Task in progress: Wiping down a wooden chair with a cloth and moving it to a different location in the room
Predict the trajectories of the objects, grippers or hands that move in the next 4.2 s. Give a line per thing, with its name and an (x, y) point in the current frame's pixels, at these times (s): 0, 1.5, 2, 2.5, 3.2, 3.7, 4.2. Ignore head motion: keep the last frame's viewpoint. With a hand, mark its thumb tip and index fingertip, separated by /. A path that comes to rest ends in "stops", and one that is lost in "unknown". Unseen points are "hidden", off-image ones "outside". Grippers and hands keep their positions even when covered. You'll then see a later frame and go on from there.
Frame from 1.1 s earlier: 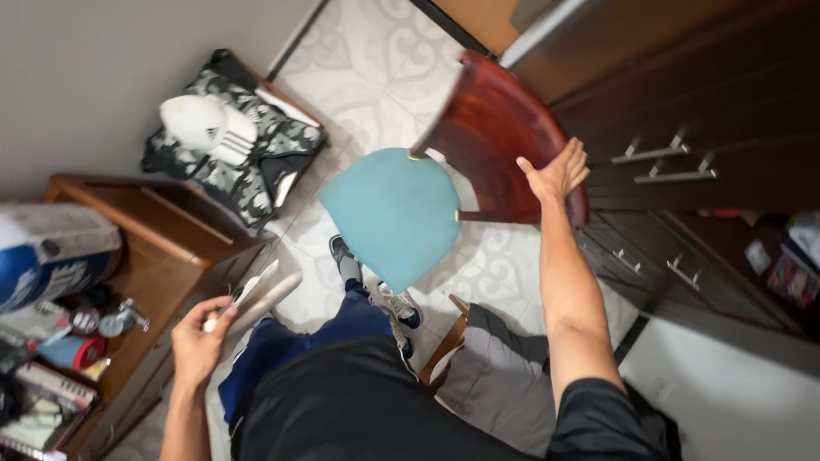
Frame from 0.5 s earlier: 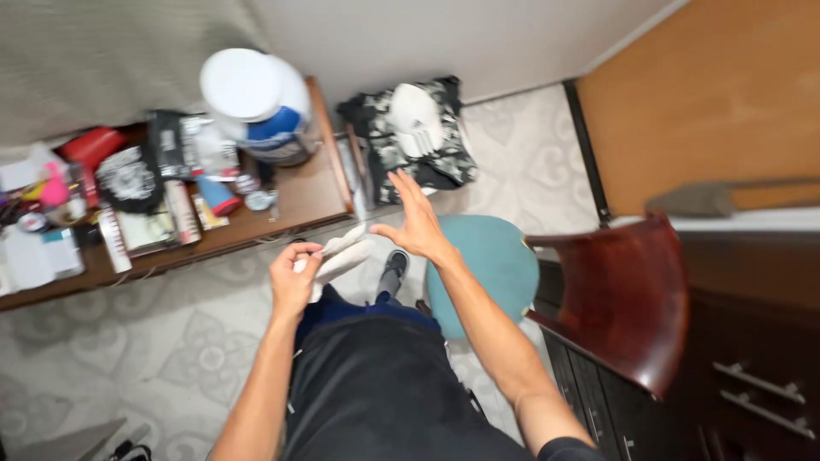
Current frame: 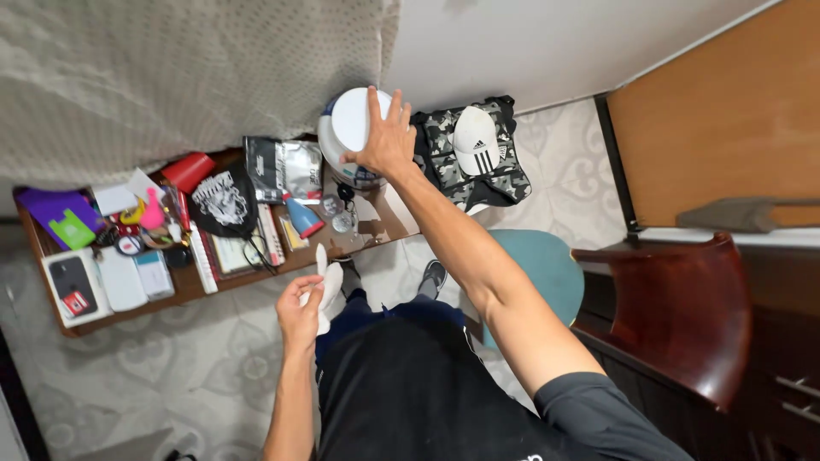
white wiping cloth: (327, 284) (480, 288) (491, 269) (520, 272) (390, 355) outside outside
large white and blue supplement jar: (356, 134) (577, 282) (570, 288) (576, 290) (576, 290) (576, 290) hidden
left hand: (321, 286)/(321, 277) (465, 276)/(469, 271) (481, 268)/(483, 265) (504, 272)/(505, 262) (391, 360)/(376, 340) outside outside
right hand: (339, 162)/(373, 87) (572, 289)/(631, 281) (557, 293)/(609, 290) (575, 251)/(606, 234) (400, 338)/(399, 337) (252, 440)/(256, 433) outside

